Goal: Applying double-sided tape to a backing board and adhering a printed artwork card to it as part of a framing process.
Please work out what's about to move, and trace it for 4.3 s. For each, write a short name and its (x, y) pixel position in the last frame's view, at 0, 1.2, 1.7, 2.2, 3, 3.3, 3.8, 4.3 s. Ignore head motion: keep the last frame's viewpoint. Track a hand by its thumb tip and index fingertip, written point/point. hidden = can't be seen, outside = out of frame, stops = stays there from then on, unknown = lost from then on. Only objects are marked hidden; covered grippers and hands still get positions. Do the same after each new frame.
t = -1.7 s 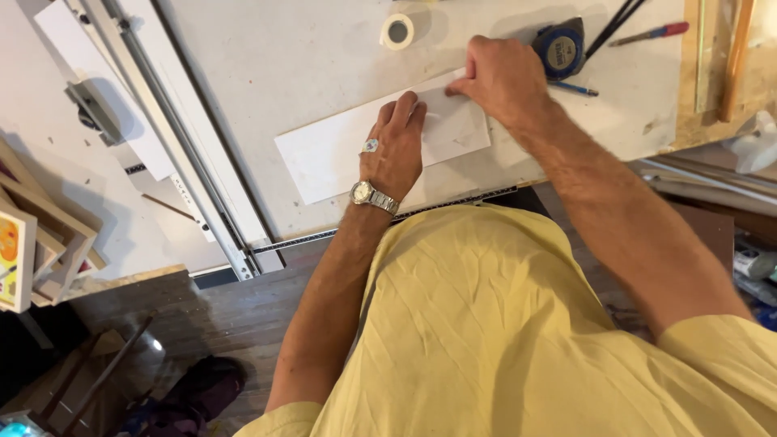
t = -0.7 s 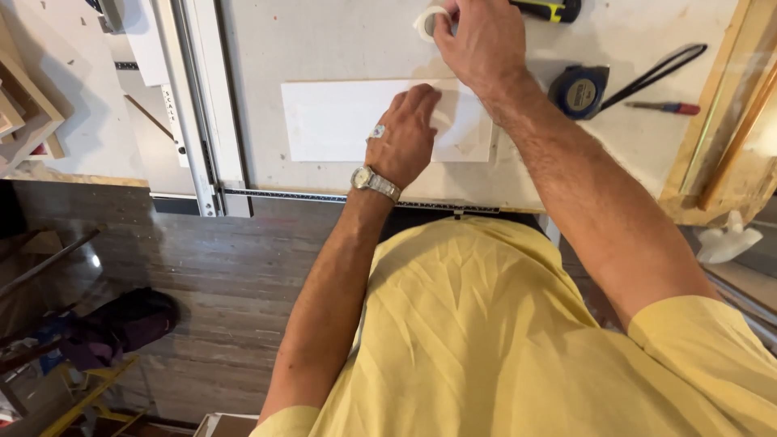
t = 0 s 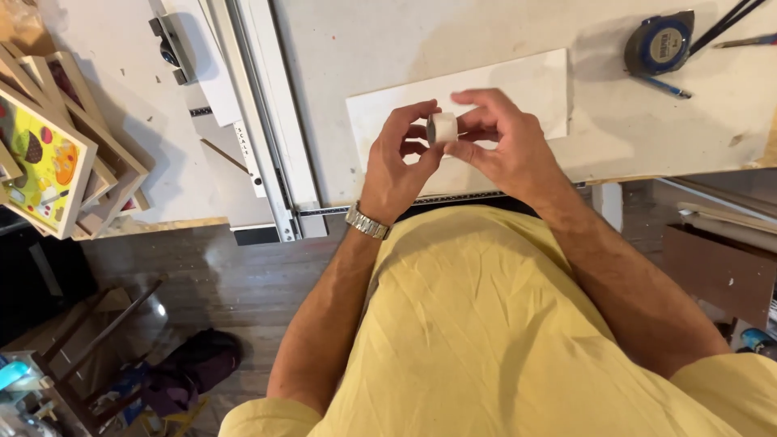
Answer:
white tape roll: (442, 129) (438, 177) (432, 189) (413, 164) (405, 135) (367, 34) outside hidden
yellow and black utility knife: outside outside outside outside (418, 112) (510, 20) outside outside
left hand: (446, 143)/(432, 104) (448, 178)/(434, 138) (441, 179)/(445, 174) (420, 155)/(416, 122) (414, 127)/(405, 86) (386, 87)/(387, 45) (434, 158)/(440, 164) (423, 134)/(430, 131)
right hand: (443, 146)/(456, 98) (457, 154)/(473, 141) (475, 103)/(491, 79) (566, 2)/outside (457, 101)/(447, 100) (550, 25)/(542, 20) (458, 171)/(449, 144) (452, 130)/(456, 126)

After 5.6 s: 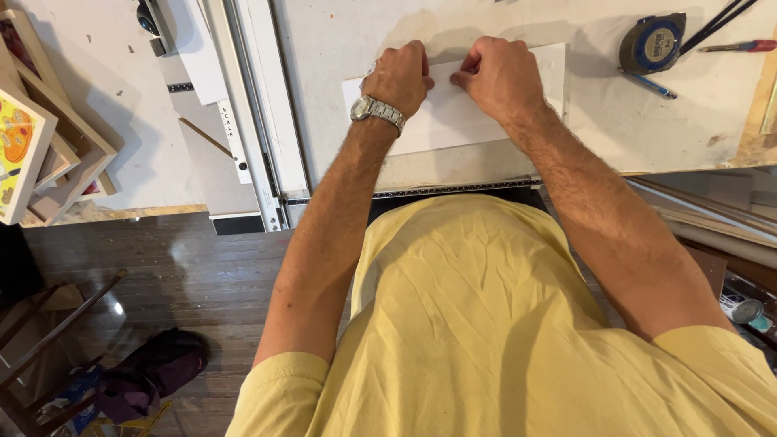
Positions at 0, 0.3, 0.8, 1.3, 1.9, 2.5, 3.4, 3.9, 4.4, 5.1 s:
white tape roll: hidden hidden hidden hidden hidden hidden (454, 154) (449, 185) (459, 197) (442, 200)
left hand: (427, 85)/(420, 76) (424, 84)/(420, 76) (429, 81)/(410, 62) (390, 76)/(382, 72) (385, 77)/(378, 76) outside (446, 169)/(442, 153) (437, 180)/(443, 172) (467, 200)/(448, 178) (451, 198)/(441, 186)
right hand: (451, 79)/(465, 75) (452, 76)/(466, 73) (446, 79)/(488, 59) (410, 98)/(443, 66) (427, 104)/(456, 59) (486, 124)/(516, 115) (452, 164)/(473, 122) (457, 177)/(457, 153) (467, 192)/(481, 133) (459, 196)/(463, 158)

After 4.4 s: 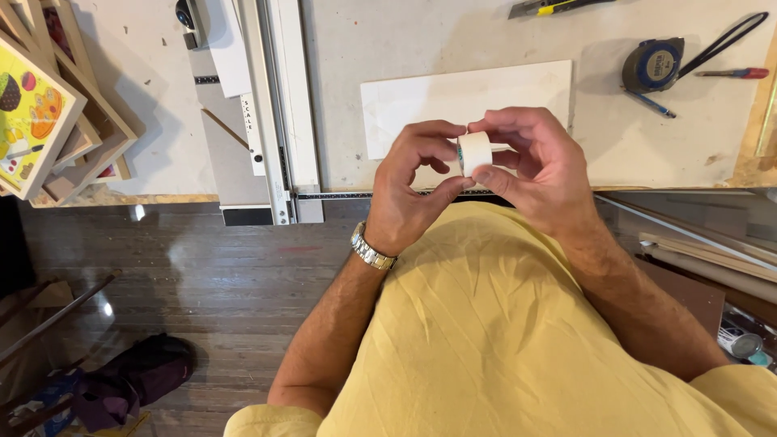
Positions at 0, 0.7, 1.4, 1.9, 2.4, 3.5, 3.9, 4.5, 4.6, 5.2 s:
white tape roll: (474, 153) (462, 151) (467, 138) (460, 137) (458, 141) (456, 152) (453, 145) (454, 154) (446, 158) (445, 169)
left hand: (476, 178)/(460, 156) (461, 175)/(452, 164) (463, 156)/(456, 152) (462, 150)/(459, 146) (458, 161)/(458, 151) (452, 168)/(458, 158) (451, 165)/(455, 156) (446, 172)/(449, 158) (433, 166)/(443, 155) (431, 143)/(451, 137)
right hand: (476, 173)/(491, 118) (469, 173)/(475, 136) (478, 140)/(481, 136) (497, 117)/(488, 133) (485, 132)/(485, 135) (486, 131)/(485, 142) (480, 138)/(476, 142) (504, 125)/(499, 128) (499, 137)/(487, 118) (452, 183)/(467, 167)

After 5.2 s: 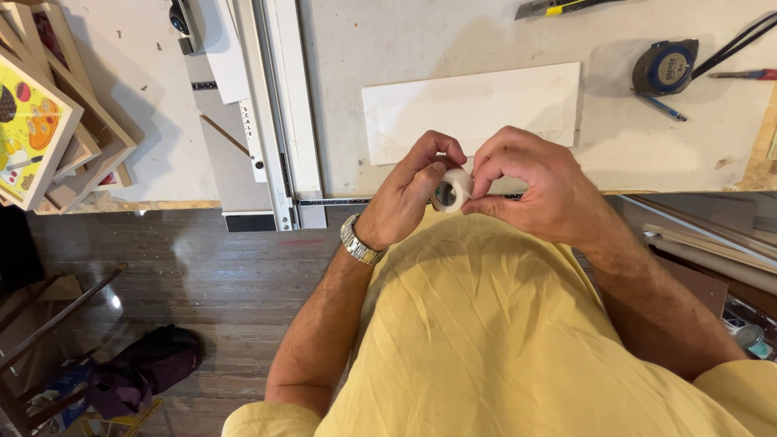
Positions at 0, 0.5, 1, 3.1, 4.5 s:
white tape roll: (452, 191) (467, 172) (436, 182) outside hidden
left hand: (437, 162)/(457, 154) (476, 189)/(473, 153) (451, 177)/(451, 174) (404, 58)/(416, 46) (448, 136)/(450, 113)
right hand: (459, 206)/(475, 191) (471, 175)/(485, 170) (492, 133)/(503, 127) (499, 57)/outside (471, 132)/(491, 138)

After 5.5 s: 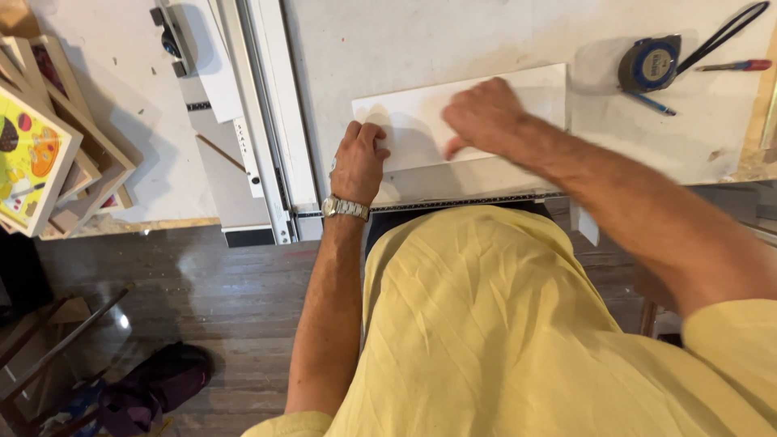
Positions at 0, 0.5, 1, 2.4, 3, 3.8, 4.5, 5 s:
white matted flower print: (460, 119) (460, 119) (474, 105) (455, 95) stops
left hand: (381, 152)/(379, 140) (364, 153)/(350, 137) (351, 129)/(360, 136) (369, 160)/(354, 139) (369, 159)/(357, 141) (370, 160)/(357, 140) (373, 164)/(357, 142) (354, 147)/(353, 138)
right hand: (450, 165)/(477, 127) (567, 115)/(577, 104) (597, 94)/(585, 109) (553, 118)/(569, 85) (554, 112)/(568, 83) (554, 113)/(568, 83) (554, 111)/(567, 83) (560, 97)/(565, 81)

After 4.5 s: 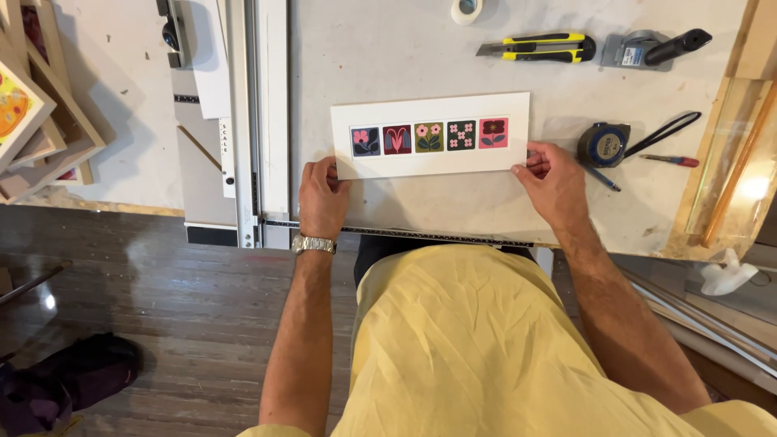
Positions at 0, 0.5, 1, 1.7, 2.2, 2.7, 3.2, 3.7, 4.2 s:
white matted flower print: (430, 136) (433, 141) (231, 89) (194, 89) (191, 42) (213, 105) (247, 127) stops
long light wooden picture frame: hidden hidden hidden outside (371, 50) (423, 125) (456, 163) (447, 176) (442, 169)
left hand: (345, 185)/(334, 162) (329, 166)/(331, 157) (186, 197)/(175, 180) (176, 214)/(160, 203) (176, 189)/(162, 173) (225, 229)/(215, 222) (264, 233)/(251, 235) (263, 232)/(252, 227) (262, 226)/(248, 229)
right hand: (515, 169)/(530, 147) (522, 158)/(529, 144) outside outside (352, 143)/(402, 81) (451, 205)/(457, 139) (511, 223)/(493, 163) (506, 222)/(470, 169) (491, 219)/(471, 157)

